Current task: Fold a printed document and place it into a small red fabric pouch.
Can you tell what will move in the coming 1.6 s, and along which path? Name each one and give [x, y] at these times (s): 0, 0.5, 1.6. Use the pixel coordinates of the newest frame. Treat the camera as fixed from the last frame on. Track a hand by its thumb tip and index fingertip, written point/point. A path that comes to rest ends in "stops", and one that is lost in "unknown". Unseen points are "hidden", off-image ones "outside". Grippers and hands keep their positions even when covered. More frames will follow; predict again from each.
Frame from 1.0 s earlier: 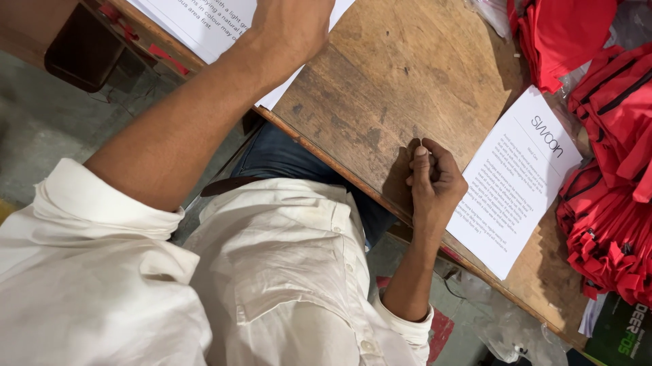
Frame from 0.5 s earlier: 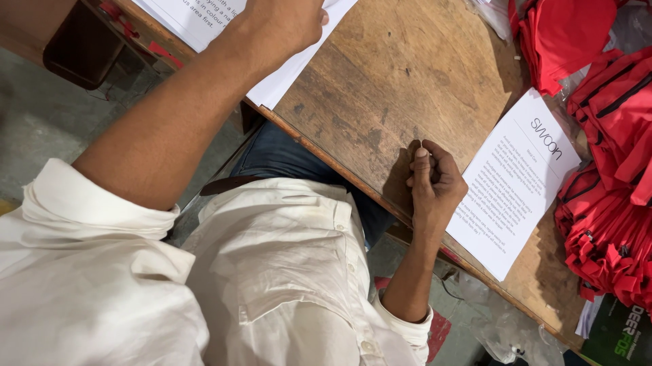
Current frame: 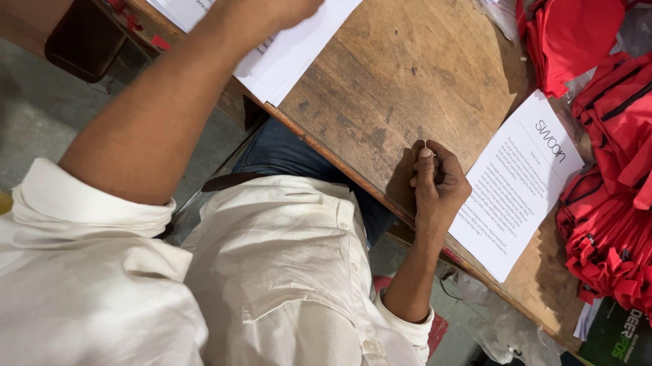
white printed Swoon care sheet: [194, 10] [274, 20] outside
left hand: outside/[308, 4] [313, 3]/outside [330, 19]/[301, 0]
right hand: [426, 150]/[427, 144] [423, 147]/[423, 143] outside

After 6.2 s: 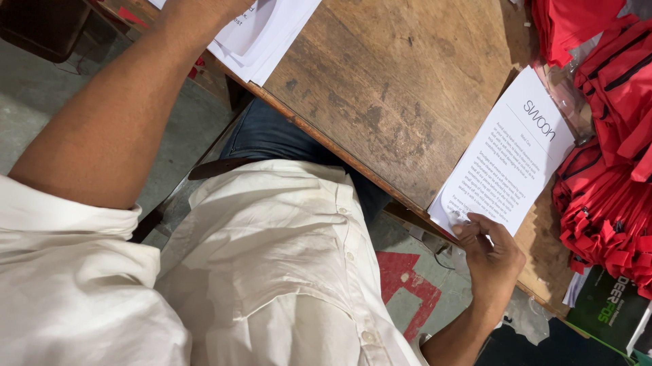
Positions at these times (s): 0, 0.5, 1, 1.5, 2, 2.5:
white printed Swoon care sheet: hidden hidden [312, 30] [399, 85] [348, 106] [335, 119]
white printed Swoon metal care sheet: [506, 163] [517, 161] [599, 186] [482, 47] [413, 90] [407, 85]
right hand: [458, 228]/[472, 215] [492, 222]/[491, 231] [593, 271]/[598, 264] [458, 147]/[465, 126] [379, 157]/[376, 135] [348, 167]/[354, 135]

